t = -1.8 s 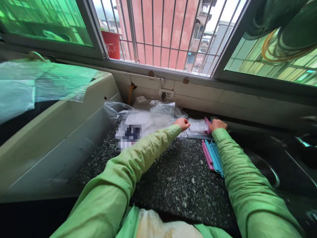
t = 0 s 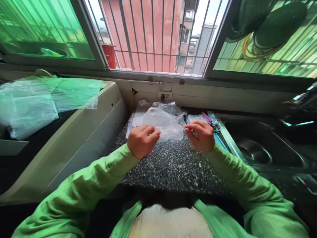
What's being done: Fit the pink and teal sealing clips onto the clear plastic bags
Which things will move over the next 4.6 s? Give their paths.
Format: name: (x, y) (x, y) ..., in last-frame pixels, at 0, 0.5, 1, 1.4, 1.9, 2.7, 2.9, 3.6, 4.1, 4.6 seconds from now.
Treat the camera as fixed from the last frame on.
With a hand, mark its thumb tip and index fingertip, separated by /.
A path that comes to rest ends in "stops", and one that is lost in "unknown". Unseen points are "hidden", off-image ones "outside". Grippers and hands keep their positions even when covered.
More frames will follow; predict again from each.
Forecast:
clear plastic zip bag: (162, 126) (177, 154) (177, 155) (178, 160) (174, 163) (181, 164) (179, 164) (174, 163) (173, 157) (174, 155)
left hand: (160, 134)/(159, 134) (181, 167)/(180, 165) (175, 187)/(178, 185) (153, 145)/(152, 147) (149, 144)/(148, 148) (161, 162)/(159, 168) (158, 161)/(157, 166) (154, 157)/(153, 161) (157, 159)/(158, 162) (159, 158)/(157, 162)
right hand: (186, 130)/(185, 129) (184, 143)/(185, 143) (191, 141)/(190, 141) (190, 147)/(191, 144) (194, 142)/(192, 143) (194, 143)/(195, 141) (194, 143)/(194, 141) (191, 142)/(191, 141) (189, 137)/(190, 135) (192, 137)/(192, 136)

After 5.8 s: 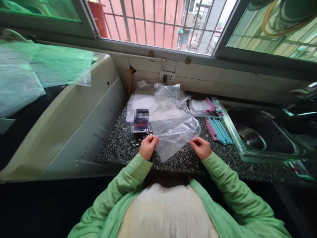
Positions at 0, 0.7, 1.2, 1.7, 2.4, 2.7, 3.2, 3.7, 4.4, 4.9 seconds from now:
clear plastic zip bag: (175, 134) (179, 130) (181, 134) (194, 130) (195, 138) (194, 137) (190, 140) (198, 149) (176, 141) (180, 141)
left hand: (160, 137)/(158, 141) (160, 135)/(157, 139) (156, 138)/(156, 137) (164, 142)/(163, 137) (165, 146)/(166, 144) (161, 148)/(165, 146) (157, 132)/(158, 137) (161, 139)/(156, 150) (159, 120)/(153, 125) (159, 121)/(156, 127)
right hand: (189, 141)/(190, 142) (210, 138)/(209, 140) (209, 136)/(209, 139) (211, 136)/(210, 138) (220, 137)/(220, 139) (227, 132)/(225, 133) (226, 139)/(218, 137) (235, 145)/(236, 151) (201, 128)/(199, 133) (206, 148)/(203, 147)

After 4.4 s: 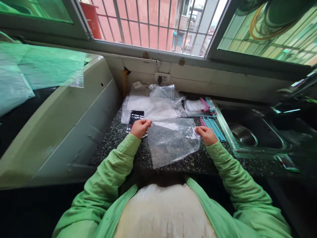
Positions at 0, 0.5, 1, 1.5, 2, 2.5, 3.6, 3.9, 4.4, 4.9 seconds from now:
clear plastic zip bag: (172, 141) (176, 140) (172, 147) (178, 140) (181, 140) (184, 141) (179, 134) (182, 133) (188, 137) (195, 134)
left hand: (154, 120)/(149, 126) (155, 121)/(152, 127) (148, 139)/(147, 140) (162, 167)/(162, 162) (164, 166)/(163, 161) (164, 166)/(161, 161) (158, 148)/(156, 149) (163, 149)/(161, 151) (177, 159)/(173, 163) (170, 155)/(168, 158)
right hand: (196, 128)/(195, 132) (202, 147)/(199, 146) (199, 146)/(199, 147) (199, 138)/(199, 140) (202, 135)/(203, 139) (206, 134)/(208, 137) (212, 126)/(206, 127) (199, 145)/(204, 142) (212, 137)/(214, 134) (218, 130)/(216, 132)

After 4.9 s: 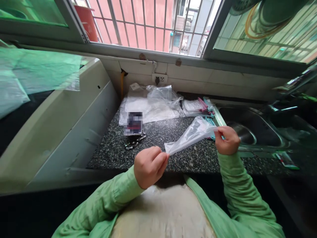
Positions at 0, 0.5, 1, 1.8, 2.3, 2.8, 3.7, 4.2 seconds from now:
clear plastic zip bag: (192, 134) (190, 137) (188, 140) (183, 145) (181, 150) (180, 153) (196, 141) (196, 142)
left hand: (167, 156)/(165, 159) (165, 154)/(164, 155) (165, 155)/(163, 157) (153, 155)/(154, 154) (155, 161)/(156, 161) (156, 167)/(156, 167) (145, 158)/(146, 157) (145, 157)/(144, 161)
right hand: (215, 130)/(214, 131) (209, 130)/(211, 123) (207, 123)/(207, 125) (199, 125)/(200, 126) (201, 148)/(209, 152) (201, 149)/(203, 153) (225, 132)/(227, 128) (225, 128)/(229, 127)

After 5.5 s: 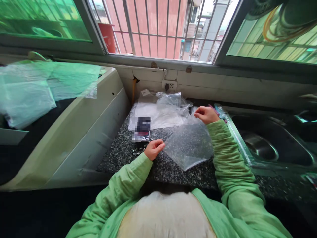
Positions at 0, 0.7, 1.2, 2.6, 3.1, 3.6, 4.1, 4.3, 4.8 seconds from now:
clear plastic zip bag: (189, 143) (188, 143) (191, 142) (185, 149) (183, 151) (183, 153) (182, 155) (181, 156) (178, 158)
left hand: (166, 144)/(161, 149) (168, 145)/(162, 153) (172, 148)/(165, 153) (172, 149)/(163, 156) (172, 144)/(165, 151) (173, 145)/(165, 152) (173, 145)/(166, 152) (172, 144)/(165, 152) (171, 145)/(163, 152)
right hand: (194, 114)/(195, 115) (192, 114)/(193, 115) (196, 112)/(198, 113) (185, 117)/(186, 117) (183, 119)/(184, 120) (183, 120)/(184, 121) (182, 122)/(182, 123) (181, 123)/(181, 124) (179, 124)/(180, 125)

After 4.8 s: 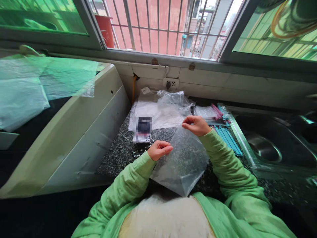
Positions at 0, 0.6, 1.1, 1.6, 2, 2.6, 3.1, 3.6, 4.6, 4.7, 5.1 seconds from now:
clear plastic zip bag: (181, 162) (179, 165) (178, 165) (178, 166) (177, 168) (178, 170) (176, 167) (181, 163) (182, 169) stops
left hand: (174, 148)/(165, 154) (174, 146)/(166, 153) (174, 146)/(166, 154) (173, 146)/(167, 153) (172, 144)/(166, 152) (172, 144)/(166, 151) (167, 141)/(163, 150) (169, 141)/(165, 149) stops
right hand: (182, 125)/(183, 126) (177, 130)/(178, 132) (176, 129)/(178, 131) (174, 134)/(176, 135) (172, 136)/(174, 137) (172, 135)/(174, 136) (184, 141)/(184, 141) (183, 135)/(187, 137) (183, 139)/(186, 141) stops

